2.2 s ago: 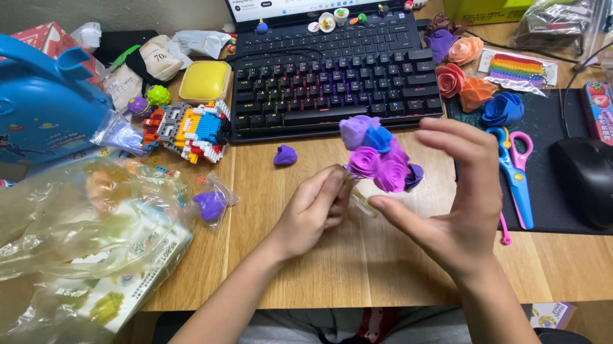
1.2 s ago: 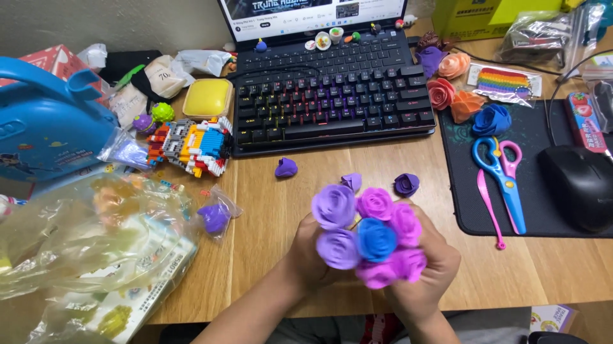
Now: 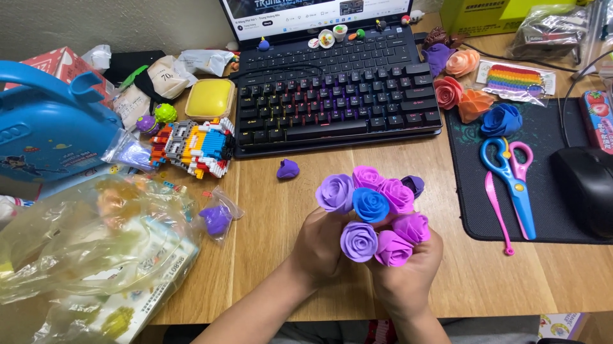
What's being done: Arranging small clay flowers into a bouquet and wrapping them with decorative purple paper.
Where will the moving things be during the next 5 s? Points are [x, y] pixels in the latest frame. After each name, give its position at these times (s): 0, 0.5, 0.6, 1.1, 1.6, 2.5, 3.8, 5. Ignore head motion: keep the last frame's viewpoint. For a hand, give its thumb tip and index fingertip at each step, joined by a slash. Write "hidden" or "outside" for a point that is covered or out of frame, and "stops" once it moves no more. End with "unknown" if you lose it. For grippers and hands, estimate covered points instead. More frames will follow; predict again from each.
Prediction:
bouquet of pink, purple and blue clay roses: [371, 216] [367, 220] [369, 220] [366, 217] [409, 230] [424, 239] [368, 170] [380, 252]
thin roll of yellowish tape: hidden hidden hidden hidden [372, 286] [382, 278] [357, 253] hidden
left hand: [371, 236]/[376, 214] [365, 242]/[367, 223] [365, 239]/[366, 225] [364, 242]/[365, 239] [377, 241]/[387, 258] [380, 249]/[397, 240] [355, 201]/[351, 225] [369, 258]/[379, 245]
right hand: [356, 234]/[370, 231] [385, 241]/[378, 238] [382, 239]/[380, 232] [364, 229]/[374, 231] [376, 231]/[383, 197] [357, 225]/[346, 236] [370, 191]/[366, 190] [374, 252]/[374, 224]

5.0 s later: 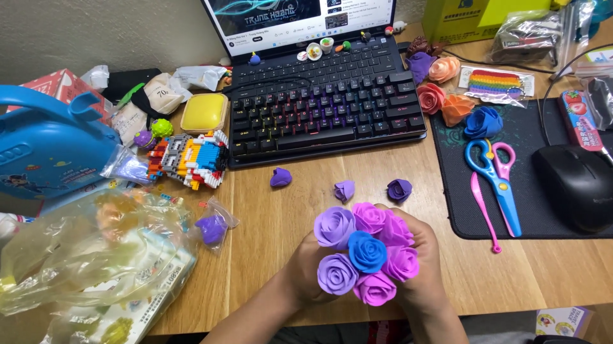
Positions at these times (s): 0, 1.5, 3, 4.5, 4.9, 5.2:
bouquet of pink, purple and blue clay roses: [367, 252] [348, 175] [343, 160] outside [360, 154] [371, 162]
thin roll of yellowish tape: hidden [358, 239] [369, 220] hidden [291, 230] [347, 237]
left hand: [357, 259]/[366, 246] [331, 203]/[339, 213] [319, 191]/[325, 218] outside [328, 204]/[354, 234] [330, 198]/[334, 207]
right hand: [361, 252]/[360, 226] [332, 222]/[340, 205] [336, 205]/[336, 189] outside [365, 211]/[348, 205] [375, 232]/[354, 192]

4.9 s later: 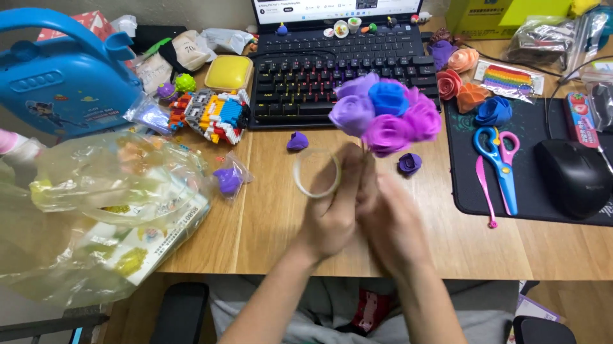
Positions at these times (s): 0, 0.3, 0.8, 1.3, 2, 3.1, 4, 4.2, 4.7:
bouquet of pink, purple and blue clay roses: [385, 117] [401, 117] [387, 126] [393, 134] [398, 150] [396, 164] [398, 171] [399, 165] [402, 160]
thin roll of yellowish tape: [317, 174] [367, 188] [375, 191] [382, 194] hidden [391, 213] [385, 218] [387, 213] [388, 206]
left hand: [355, 153]/[375, 183] [357, 148]/[359, 159] [356, 154]/[358, 162] [356, 160]/[368, 182] [360, 176]/[364, 204] [366, 192]/[367, 221] [367, 190]/[356, 220] [365, 185]/[361, 217] [365, 187]/[360, 214]
right hand: [378, 178]/[362, 171] [397, 180]/[375, 151] [364, 160]/[363, 156] [368, 167]/[371, 167] [371, 182]/[372, 174] [379, 193]/[378, 185] [373, 199]/[369, 197] [375, 191]/[373, 202] [379, 188]/[374, 191]

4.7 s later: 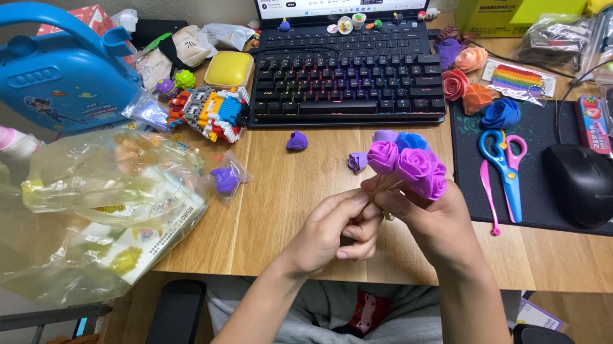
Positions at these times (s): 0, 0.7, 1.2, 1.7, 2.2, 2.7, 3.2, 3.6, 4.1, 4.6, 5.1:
bouquet of pink, purple and blue clay roses: [404, 167] [407, 162] [388, 148] [402, 152] [387, 169] [362, 214] [392, 159] [387, 158] [368, 149] [379, 161] [369, 172]
thin roll of yellowish tape: [389, 214] [386, 205] [388, 206] [389, 214] [384, 210] [380, 206] [375, 203] [367, 204] [360, 211] [357, 214] [372, 207]
left hand: [366, 194]/[360, 222] [365, 189]/[381, 202] [360, 184]/[365, 210] [359, 185]/[353, 213] [356, 189]/[358, 221] [353, 205]/[361, 207] [349, 192]/[352, 184] [340, 188]/[350, 193] [330, 181]/[341, 193] [334, 193]/[343, 211] [335, 204]/[342, 221]
right hand: [380, 195]/[375, 198] [381, 189]/[374, 192] [374, 182]/[371, 178] [377, 190]/[365, 184] [372, 194]/[371, 186] [371, 208]/[383, 218] [357, 190]/[357, 178] [350, 190]/[352, 185] [364, 206]/[359, 191] [362, 202]/[351, 191] [348, 201]/[349, 188]

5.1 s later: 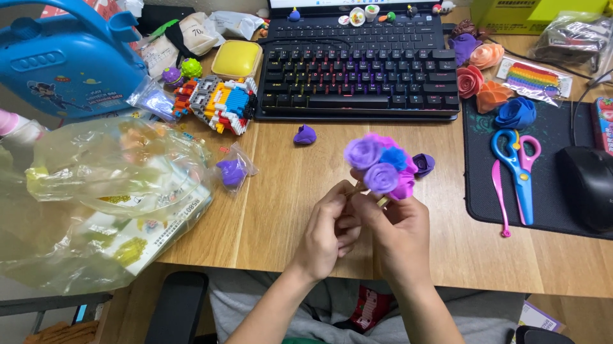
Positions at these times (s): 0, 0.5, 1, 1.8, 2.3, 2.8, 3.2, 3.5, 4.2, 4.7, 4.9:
bouquet of pink, purple and blue clay roses: [380, 167] [367, 172] [371, 173] [355, 159] [372, 175] [371, 163] [369, 158] [363, 159] [362, 167] [353, 176] [355, 171]
thin roll of yellowish tape: [382, 203] [377, 207] [376, 206] [362, 205] [358, 213] [359, 219] [356, 216] [358, 206] hidden hidden hidden
left hand: [344, 198]/[351, 216] [347, 201]/[365, 212] [348, 207]/[350, 222] [329, 196]/[339, 212] [333, 204]/[352, 219] [337, 195]/[346, 216] [333, 195]/[343, 206] [326, 194]/[341, 215] [342, 205]/[334, 228] [343, 204]/[355, 226] [346, 204]/[355, 213]
right hand: [357, 196]/[358, 183] [351, 198]/[352, 188] [353, 198]/[356, 200] [339, 206]/[345, 190] [343, 203]/[343, 179] [348, 195]/[343, 183] [344, 192]/[340, 185] [344, 199]/[347, 185] [360, 199]/[337, 193] [354, 200]/[347, 182] [356, 199]/[346, 189]

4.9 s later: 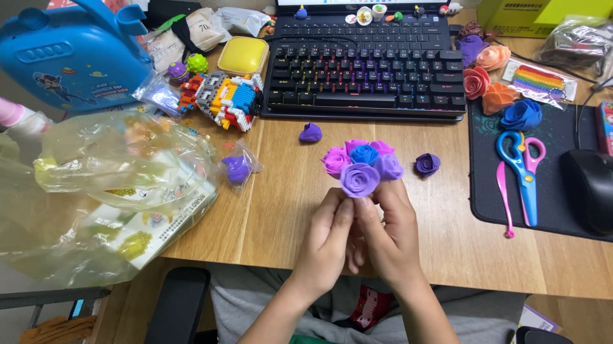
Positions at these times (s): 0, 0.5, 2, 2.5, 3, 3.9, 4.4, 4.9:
bouquet of pink, purple and blue clay roses: [362, 169] [358, 167] [354, 169] [371, 219] [375, 262] [361, 247] [360, 244] [342, 223]
thin roll of yellowish tape: hidden hidden [382, 223] hidden hidden hidden hidden [374, 249]
left hand: [353, 202]/[362, 211] [344, 201]/[352, 227] [336, 202]/[344, 230] [342, 235]/[331, 263] [347, 253]/[336, 280] [362, 283]/[365, 221] [365, 264]/[371, 232] [353, 244]/[361, 228]
right hand: [363, 198]/[352, 187] [357, 199]/[351, 197] [352, 213]/[350, 203] [363, 236]/[366, 226] [356, 271]/[372, 269] [359, 255]/[370, 247] [360, 249]/[380, 248] [345, 252]/[360, 236]

